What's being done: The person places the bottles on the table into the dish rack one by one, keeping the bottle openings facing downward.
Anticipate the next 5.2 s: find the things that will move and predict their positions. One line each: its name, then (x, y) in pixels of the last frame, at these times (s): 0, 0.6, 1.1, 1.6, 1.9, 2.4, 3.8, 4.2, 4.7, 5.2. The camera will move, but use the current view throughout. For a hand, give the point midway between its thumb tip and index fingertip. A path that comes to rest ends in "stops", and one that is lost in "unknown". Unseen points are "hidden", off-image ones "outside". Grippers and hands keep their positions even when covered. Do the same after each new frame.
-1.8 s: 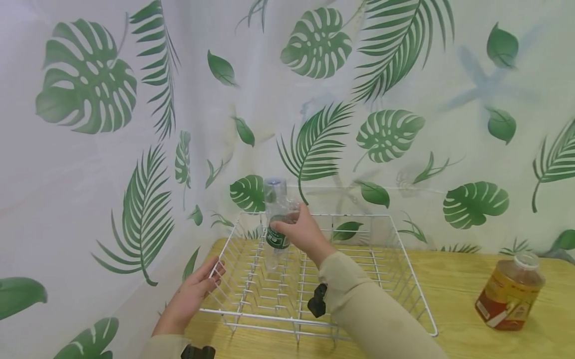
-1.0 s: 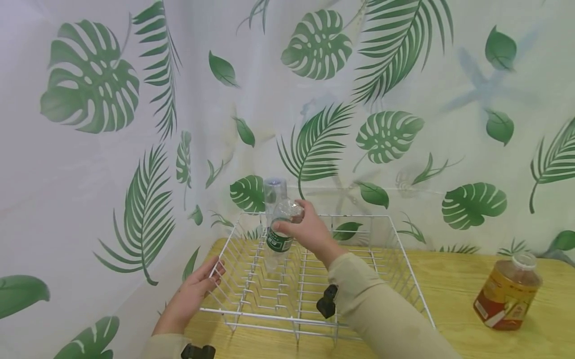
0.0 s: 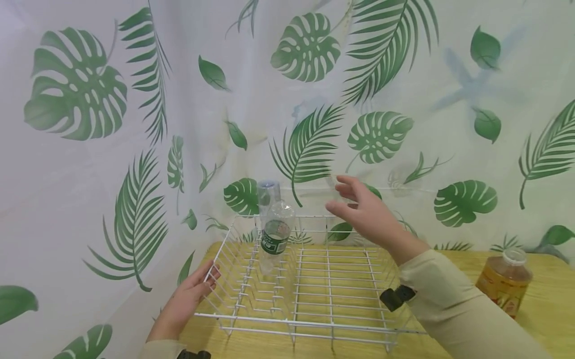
bottle with red and gold label: (503, 284) (503, 284) (503, 284) (503, 284) (501, 288) (492, 285) (465, 261) (442, 262) (405, 289) (371, 321)
right hand: (337, 189) (427, 212) (493, 233) (508, 246) (496, 255) (472, 272) (461, 257) (439, 258) (405, 281) (376, 309)

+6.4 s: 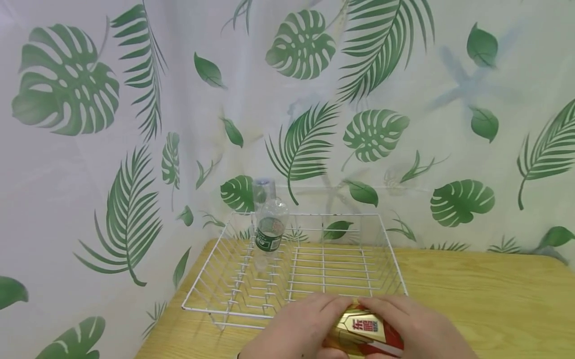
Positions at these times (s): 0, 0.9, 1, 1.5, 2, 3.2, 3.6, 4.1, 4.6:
bottle with red and gold label: (354, 328) (356, 287) (362, 292) (376, 306) (383, 303) (387, 302) (384, 296) (339, 260) (279, 244)
left hand: (357, 316) (349, 282) (355, 286) (372, 300) (336, 284) (221, 262) stops
right hand: (361, 314) (398, 258) (394, 259) (380, 275) (388, 270) (392, 267) (388, 260) (351, 237) (292, 222)

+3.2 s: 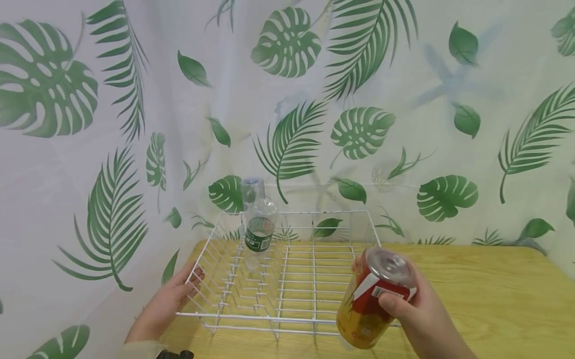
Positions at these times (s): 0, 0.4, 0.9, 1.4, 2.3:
bottle with red and gold label: (375, 298) (371, 293) (327, 259) (267, 244) (248, 266)
right hand: (379, 263) (375, 257) (338, 236) (281, 221) (260, 238)

